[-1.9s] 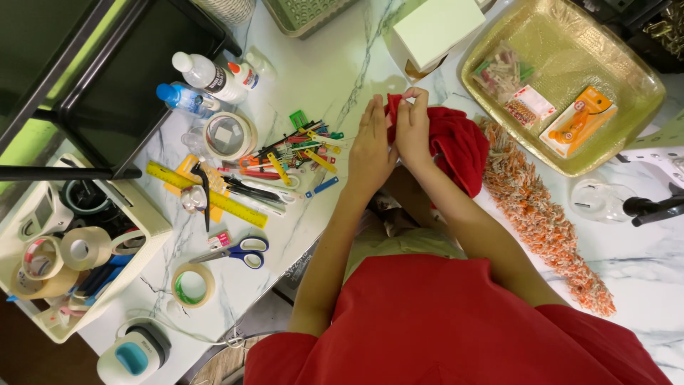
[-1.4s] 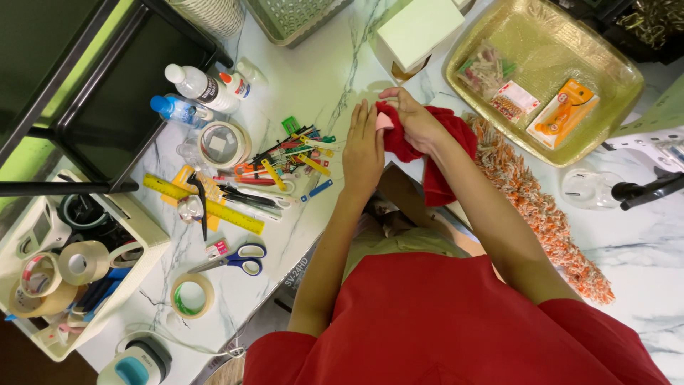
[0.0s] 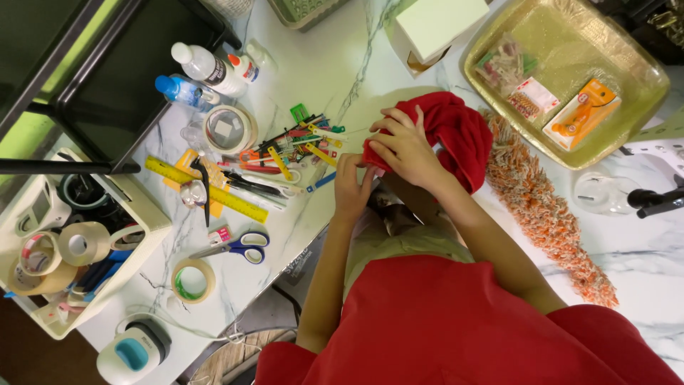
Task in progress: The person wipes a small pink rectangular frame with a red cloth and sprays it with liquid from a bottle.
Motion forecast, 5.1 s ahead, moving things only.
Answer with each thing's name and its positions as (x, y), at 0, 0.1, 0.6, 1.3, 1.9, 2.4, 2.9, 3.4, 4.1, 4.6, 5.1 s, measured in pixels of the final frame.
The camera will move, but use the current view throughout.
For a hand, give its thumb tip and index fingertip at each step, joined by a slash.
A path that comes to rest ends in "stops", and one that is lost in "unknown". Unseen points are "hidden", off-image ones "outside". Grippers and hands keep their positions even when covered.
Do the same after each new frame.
red cloth: (451, 132) (450, 130) (449, 131) (449, 132) (457, 134) (460, 136) (449, 145) (431, 134) (448, 127) stops
small pink rectangular frame: (375, 169) (375, 167) (375, 158) (388, 161) (390, 147) (390, 148) (396, 145) (400, 128) (381, 150) (384, 137) (387, 127)
left hand: (374, 168)/(365, 161) (371, 172)/(363, 163) (382, 169)/(363, 159) (398, 168)/(376, 147) (397, 169)/(379, 149) (390, 176)/(376, 155) (392, 177)/(379, 153) (414, 135)/(394, 112) (397, 147)/(377, 125) (393, 148)/(367, 118) (395, 148)/(378, 126)
right hand: (374, 148)/(372, 144) (367, 155)/(369, 151) (378, 130)/(380, 121) (383, 146)/(378, 135) (397, 105)/(401, 101) (397, 104)/(398, 103) (404, 113)/(398, 111) (430, 92)/(421, 92) (384, 131)/(386, 105) (387, 107)/(389, 90) (401, 79)/(407, 69)

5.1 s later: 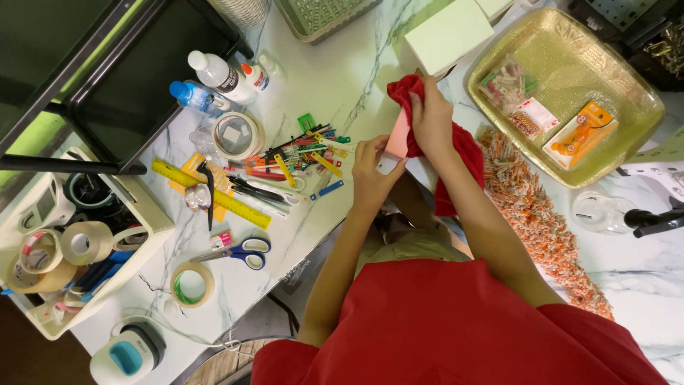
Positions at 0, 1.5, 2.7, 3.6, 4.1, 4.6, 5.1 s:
red cloth: (453, 147) (449, 147) (449, 137) (429, 135) (442, 140) (439, 137) (449, 139)
left hand: (403, 160)/(388, 137) (416, 156)/(379, 113) (412, 160)/(380, 107) (410, 157)/(379, 107) (420, 160)/(382, 103) (411, 159)/(386, 105) (414, 164)/(385, 105)
right hand: (412, 94)/(419, 84) (390, 104)/(396, 95) (395, 122)/(400, 107) (433, 100)/(419, 100) (398, 153)/(412, 139) (411, 151)/(413, 137) (397, 129)/(402, 99)

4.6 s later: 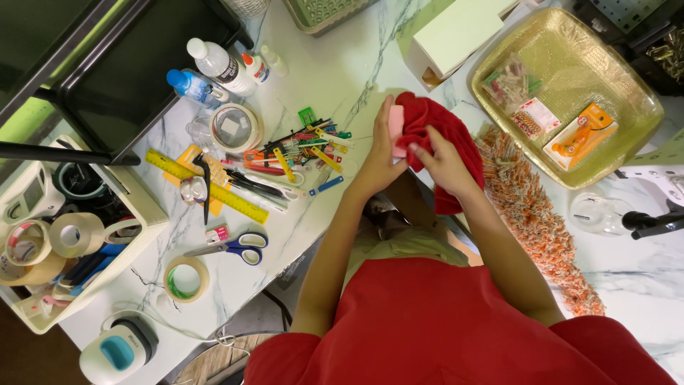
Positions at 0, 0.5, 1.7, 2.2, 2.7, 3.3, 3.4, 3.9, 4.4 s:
red cloth: (440, 133) (451, 134) (433, 117) (431, 133) (437, 145) (405, 132) (396, 149) (424, 151) (414, 139)
small pink rectangular frame: (397, 130) (405, 144) (403, 132) (395, 147) (388, 160) (371, 155) (373, 163) (378, 166) (380, 119)
left hand: (412, 154)/(389, 98) (415, 159)/(387, 98) (410, 153)/(400, 107) (418, 171)/(368, 117) (408, 167)/(360, 118) (367, 169)/(354, 125) (373, 172)/(360, 124) (373, 166)/(369, 129) (388, 142)/(368, 89)
right hand: (412, 146)/(414, 132) (398, 122)/(405, 92) (458, 93)/(435, 82) (405, 149)/(401, 136) (377, 132)/(379, 115) (405, 101)/(389, 105) (376, 128)/(378, 119) (374, 121)/(385, 120) (410, 102)/(414, 89)

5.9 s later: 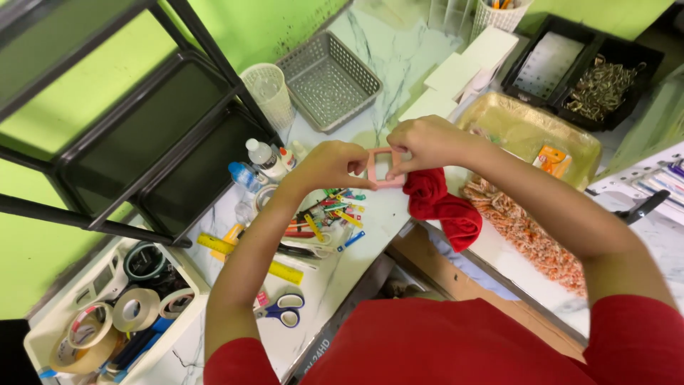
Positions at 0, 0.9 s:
left hand: (373, 190)/(351, 172) (359, 198)/(334, 162)
right hand: (393, 176)/(408, 151) (417, 180)/(442, 139)

